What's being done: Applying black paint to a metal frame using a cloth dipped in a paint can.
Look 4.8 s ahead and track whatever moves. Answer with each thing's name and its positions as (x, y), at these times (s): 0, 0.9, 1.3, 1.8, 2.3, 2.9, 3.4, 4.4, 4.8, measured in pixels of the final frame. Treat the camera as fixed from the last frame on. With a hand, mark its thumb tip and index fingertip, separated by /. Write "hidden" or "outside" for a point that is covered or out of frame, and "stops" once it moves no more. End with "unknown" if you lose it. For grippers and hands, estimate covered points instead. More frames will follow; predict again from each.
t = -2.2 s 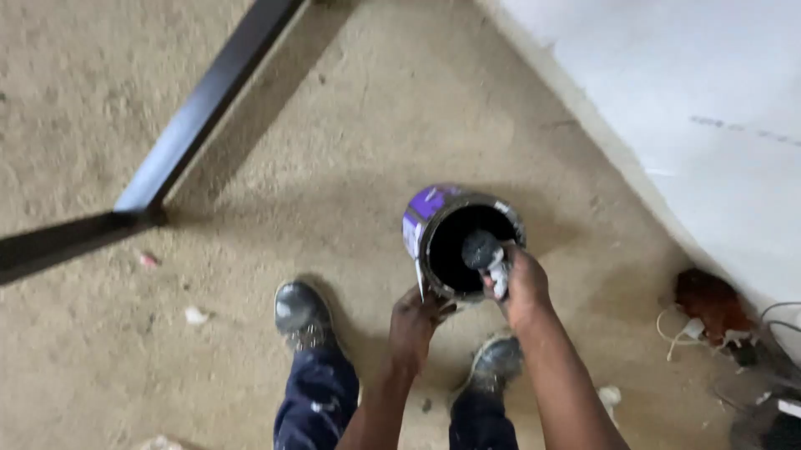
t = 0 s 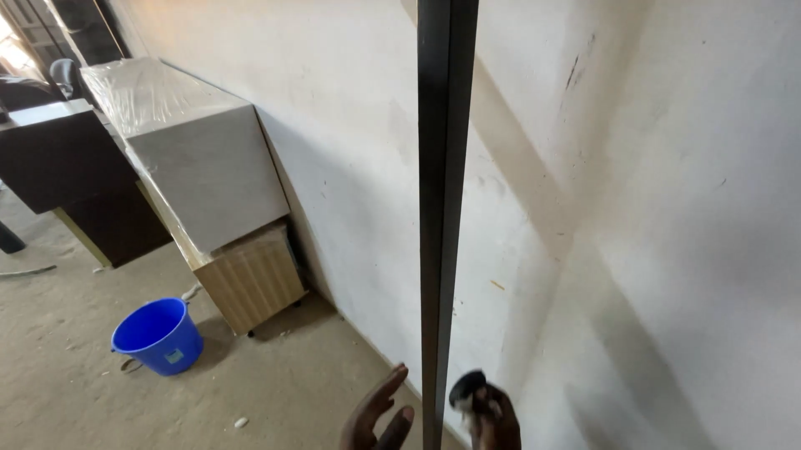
paint-soaked white cloth pad: (468, 392) (459, 252) (471, 171) outside outside (446, 187) (416, 267) outside outside
left hand: (407, 413)/(404, 378) (374, 285)/(372, 252) (366, 284)/(367, 253) (355, 255)/(361, 218) (358, 237)/(366, 197) (336, 228)/(347, 193) (354, 281)/(358, 251) (342, 336)/(349, 309) (334, 341)/(344, 317)
right hand: (483, 382)/(475, 376) (464, 248)/(470, 259) (488, 154)/(480, 165) outside outside (453, 182)/(459, 168) (419, 256)/(427, 254) (397, 264)/(397, 266) outside

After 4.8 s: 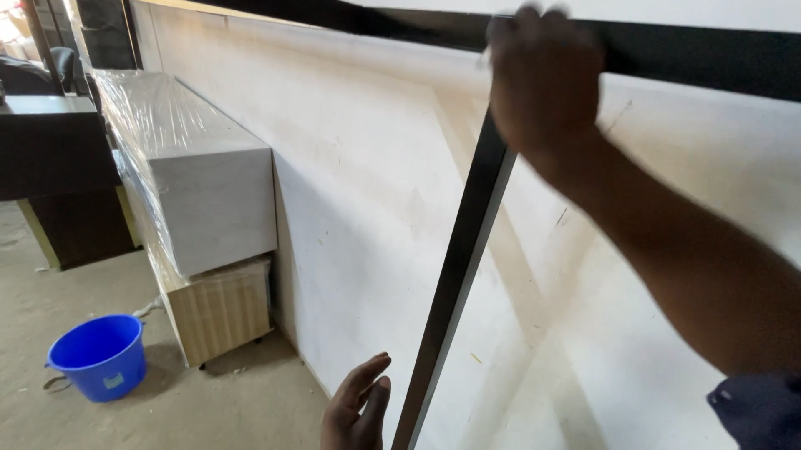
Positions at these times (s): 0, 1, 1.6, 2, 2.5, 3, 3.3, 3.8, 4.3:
paint-soaked white cloth pad: (498, 34) (436, 323) (428, 423) (504, 302) outside (452, 386) (424, 427) outside (421, 435)
left hand: (384, 386)/(387, 368) outside/(377, 446) outside outside outside outside outside outside outside
right hand: (512, 59)/(513, 65) (454, 317)/(449, 319) (437, 422)/(435, 403) (505, 309)/(508, 304) outside (454, 392)/(460, 390) (427, 430)/(428, 428) outside (418, 432)/(425, 429)

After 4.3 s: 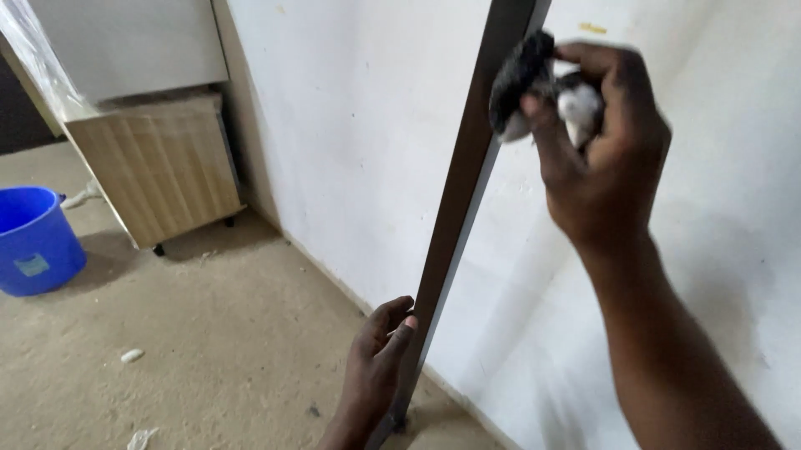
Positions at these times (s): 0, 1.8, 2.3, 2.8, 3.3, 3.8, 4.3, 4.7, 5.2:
paint-soaked white cloth pad: (536, 94) hidden (407, 360) (421, 399) outside outside outside outside outside
left hand: (407, 324)/(411, 303) (291, 240)/(330, 246) (300, 255)/(344, 271) (353, 307)/(380, 322) (505, 375)/(520, 393) outside outside outside outside

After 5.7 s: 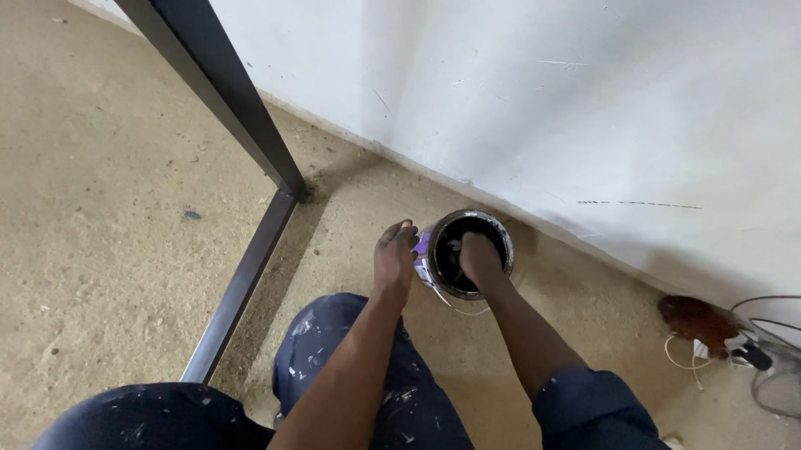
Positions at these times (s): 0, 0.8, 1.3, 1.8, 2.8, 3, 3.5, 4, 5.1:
paint-soaked white cloth pad: (456, 250) (469, 261) (470, 263) (460, 264) (458, 253) (459, 255) (467, 258) (471, 270) (334, 231)
left hand: (409, 224)/(408, 222) (401, 218)/(406, 214) (403, 216)/(409, 213) (404, 216)/(412, 213) (416, 214)/(419, 217) (415, 214)/(418, 218) (411, 211)/(416, 214) (412, 209)/(419, 212) (197, 248)/(219, 241)
right hand: (468, 243)/(466, 250) (468, 257)/(471, 254) (463, 250)/(473, 248) (456, 256)/(466, 250) (468, 248)/(467, 250) (471, 247)/(469, 254) (466, 242)/(472, 246) (467, 259)/(475, 265) (339, 229)/(335, 213)

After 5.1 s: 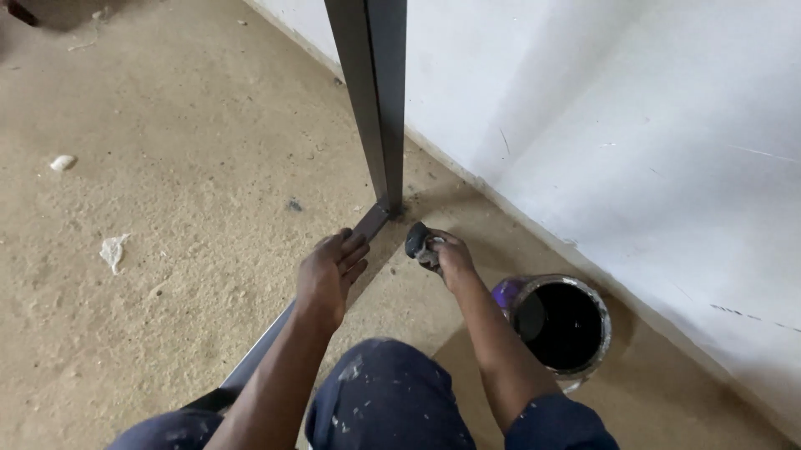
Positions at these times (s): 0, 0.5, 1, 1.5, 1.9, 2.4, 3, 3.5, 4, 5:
paint-soaked white cloth pad: (423, 245) (405, 208) (416, 168) (427, 125) outside (517, 50) (375, 194) (391, 59) (384, 204) (363, 160)
left hand: (339, 231)/(346, 229) (278, 269)/(300, 254) (282, 224)/(312, 213) (284, 209)/(309, 196) (284, 190)/(311, 183) (269, 177)/(298, 177) (255, 171)/(290, 171) (237, 175)/(277, 173) (227, 175)/(269, 176) (232, 169)/(276, 173)
right hand: (429, 243)/(426, 228) (411, 205)/(410, 195) (414, 171)/(420, 166) (444, 94)/(442, 97) outside (530, 53)/(519, 46) (394, 191)/(385, 170) (405, 77)/(388, 43) (386, 215)/(385, 205) (388, 155)/(374, 137)

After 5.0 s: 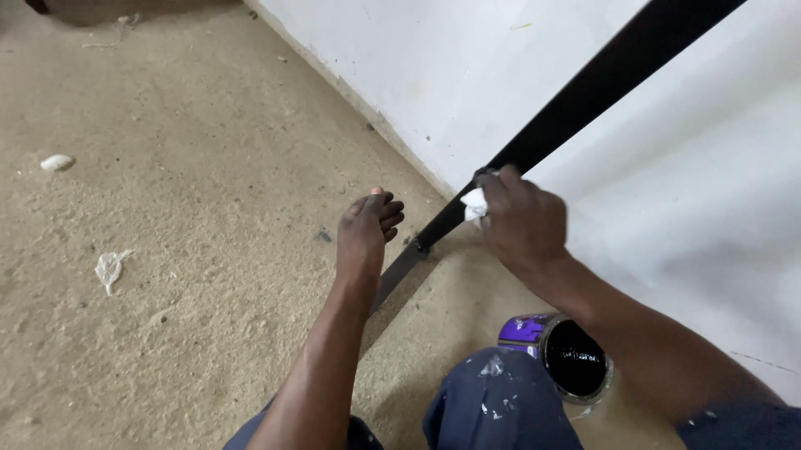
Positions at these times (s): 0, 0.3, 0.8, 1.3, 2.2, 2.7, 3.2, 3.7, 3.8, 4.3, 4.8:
paint-soaked white cloth pad: (477, 198) (517, 146) (423, 251) (360, 288) (338, 307) (432, 278) (413, 310) (582, 320) (579, 331) (550, 343) (565, 352)
left hand: (375, 190)/(388, 198) (380, 197)/(398, 205) (370, 190)/(383, 197) (300, 184)/(309, 192) (287, 212)/(298, 223) (352, 205)/(350, 209) (390, 232)/(384, 231) (538, 292)/(525, 288) (561, 300)/(548, 297) (555, 306)/(531, 302) (540, 309)/(525, 303)
right hand: (499, 196)/(492, 181) (515, 152)/(519, 130) (433, 257)/(422, 244) (375, 295)/(373, 293) (346, 318)/(348, 319) (440, 271)/(442, 279) (412, 303)/(417, 306) (587, 316)/(582, 307) (582, 329)/(578, 319) (561, 341)/(560, 343) (570, 340)/(569, 342)

